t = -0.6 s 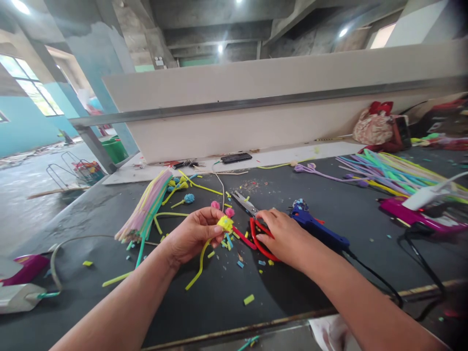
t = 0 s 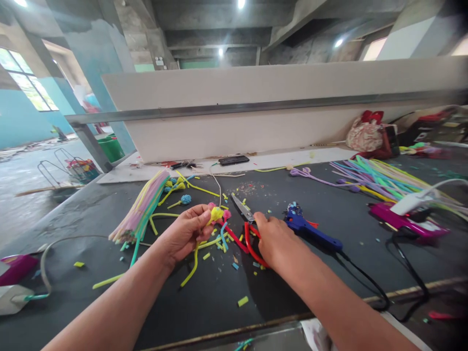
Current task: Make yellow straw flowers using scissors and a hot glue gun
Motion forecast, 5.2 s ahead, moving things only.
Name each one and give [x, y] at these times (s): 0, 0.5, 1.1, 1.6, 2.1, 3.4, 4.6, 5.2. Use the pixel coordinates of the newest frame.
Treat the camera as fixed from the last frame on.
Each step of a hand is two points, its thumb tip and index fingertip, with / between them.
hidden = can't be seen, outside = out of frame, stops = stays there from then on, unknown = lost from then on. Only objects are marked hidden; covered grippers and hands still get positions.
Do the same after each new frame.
yellow straw flower with stem: [216, 215] [211, 209] [195, 199] [198, 201] [203, 204] [228, 227] [210, 207] [193, 195]
scissors with red and yellow handles: [250, 225] [258, 213] [244, 238] [226, 245] [248, 225] [240, 244] [255, 225] [259, 228]
pair of pink straw flowers: [227, 222] [227, 222] [227, 222] [227, 222] [227, 222] [227, 222] [229, 202] [218, 208]
left hand: [214, 213]/[215, 215] [206, 210]/[208, 208] [195, 203]/[188, 204] [198, 207]/[189, 207] [198, 203]/[205, 207] [228, 226]/[229, 238] [208, 212]/[209, 213] [193, 200]/[192, 206]
right hand: [269, 241]/[256, 224] [255, 222]/[259, 202] [225, 237]/[229, 224] [216, 248]/[223, 222] [236, 225]/[242, 217] [240, 228]/[236, 236] [254, 228]/[255, 214] [242, 238]/[236, 215]

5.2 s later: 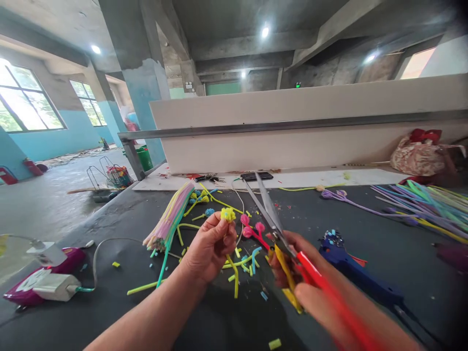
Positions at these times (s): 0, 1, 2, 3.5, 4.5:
yellow straw flower with stem: [227, 214] [232, 221] [233, 224] [230, 222] [234, 227]
scissors with red and yellow handles: [296, 258] [261, 271] [269, 270] stops
left hand: [228, 220]/[225, 225] [235, 230]/[230, 236] [230, 231]/[235, 251] [231, 231]/[237, 246] [234, 229]/[241, 247]
right hand: [275, 266]/[267, 239] [253, 272]/[257, 243] [259, 271]/[262, 239] [257, 270]/[260, 242] [257, 267]/[258, 241]

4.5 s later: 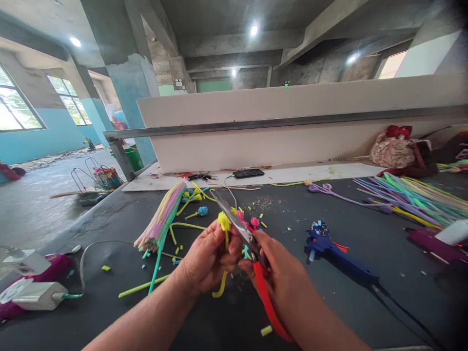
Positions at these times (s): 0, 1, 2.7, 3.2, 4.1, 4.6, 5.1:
yellow straw flower with stem: [224, 222] [234, 218] [242, 211] [249, 215] [267, 225] [266, 233] [267, 231]
scissors with red and yellow handles: [257, 261] [268, 244] [301, 215] [272, 237] [276, 242] stops
pair of pink straw flowers: [250, 225] [250, 225] [232, 193] [209, 202] stops
left hand: [224, 224]/[233, 241] [231, 223]/[228, 219] [227, 208]/[234, 212] unknown
right hand: [248, 260]/[249, 234] [270, 243]/[278, 231] [301, 216]/[308, 212] [274, 240]/[279, 234] [270, 234]/[266, 239] [271, 243]/[263, 244] [272, 238]/[277, 257]

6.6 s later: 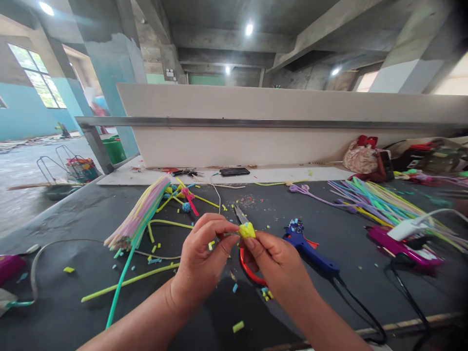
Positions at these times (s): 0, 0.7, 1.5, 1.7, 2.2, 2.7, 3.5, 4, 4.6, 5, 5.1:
yellow straw flower with stem: [247, 231] [246, 233] [245, 236] [246, 235] [244, 233] [245, 240] [246, 236] [243, 238] stops
left hand: [234, 238]/[238, 231] [235, 238]/[238, 238] [237, 240]/[235, 243] [237, 238]/[238, 240] [236, 237]/[236, 244] [236, 242]/[236, 250] [235, 243]/[246, 239] [238, 240]/[239, 246] [236, 240]/[236, 246] stops
right hand: [244, 238]/[248, 263] [245, 242]/[247, 263] [243, 243]/[245, 268] [245, 243]/[248, 267] [248, 244]/[246, 258] [247, 248]/[251, 268] [250, 244]/[249, 259] [247, 247]/[246, 261] [245, 249]/[252, 270] stops

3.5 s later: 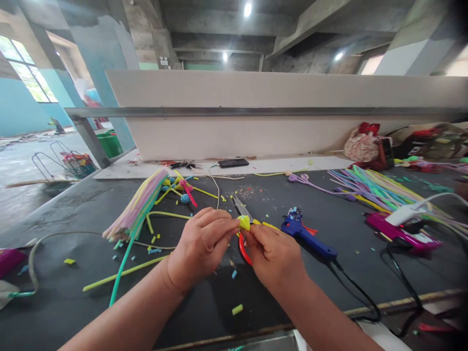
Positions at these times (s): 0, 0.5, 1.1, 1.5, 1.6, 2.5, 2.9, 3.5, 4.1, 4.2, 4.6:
left hand: [233, 231]/[244, 226] [235, 228]/[237, 234] [234, 227]/[234, 234] [228, 232]/[233, 235] [228, 233]/[231, 236] [233, 231]/[234, 234] [237, 229]/[235, 236] [237, 227]/[240, 225] [235, 227]/[238, 227] [234, 228]/[237, 228] [234, 230]/[235, 238]
right hand: [248, 231]/[247, 246] [245, 234]/[244, 248] [244, 237]/[250, 257] [243, 238]/[249, 257] [242, 238]/[247, 257] [243, 236]/[248, 254] [246, 237]/[244, 249] [236, 238]/[237, 244] [235, 233]/[243, 250] [235, 234]/[242, 251] [239, 238]/[243, 252]

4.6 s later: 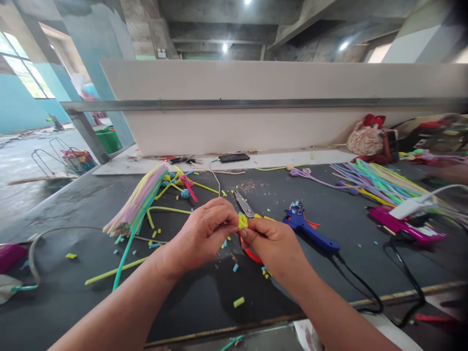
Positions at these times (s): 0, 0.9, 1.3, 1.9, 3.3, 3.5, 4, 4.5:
left hand: [235, 223]/[236, 232] [240, 226]/[237, 230] [240, 226]/[243, 217] [237, 225]/[242, 223] [240, 227]/[241, 230] [237, 225]/[237, 234] [239, 224]/[237, 231] [234, 221]/[232, 227]
right hand: [241, 232]/[244, 246] [245, 229]/[248, 245] [239, 233]/[236, 228] [245, 228]/[244, 238] [244, 229]/[244, 237] [242, 231]/[248, 241] [244, 230]/[252, 238] [239, 228]/[234, 230]

